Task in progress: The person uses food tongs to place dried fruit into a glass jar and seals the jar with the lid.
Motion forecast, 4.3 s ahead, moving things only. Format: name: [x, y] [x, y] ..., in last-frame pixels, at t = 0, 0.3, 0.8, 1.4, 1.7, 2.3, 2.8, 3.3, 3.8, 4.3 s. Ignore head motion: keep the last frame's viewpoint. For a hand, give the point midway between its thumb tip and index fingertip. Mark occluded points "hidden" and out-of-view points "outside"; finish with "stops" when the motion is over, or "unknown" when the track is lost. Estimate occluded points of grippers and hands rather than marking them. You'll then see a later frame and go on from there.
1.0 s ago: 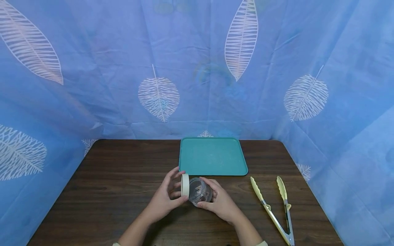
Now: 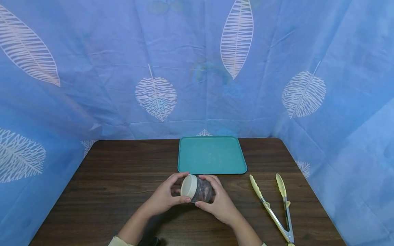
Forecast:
clear glass jar: [203, 191] [202, 191] [202, 193] [202, 196] [203, 197] [201, 194] [203, 196] [202, 198] [197, 200] [199, 196]
white round jar lid: [188, 187] [188, 189] [188, 192] [188, 196] [189, 199] [188, 192] [189, 195] [191, 193] [194, 190] [197, 188]
left hand: [195, 185] [194, 186] [194, 189] [195, 196] [195, 199] [194, 188] [198, 194] [198, 195] [199, 192] [201, 190]

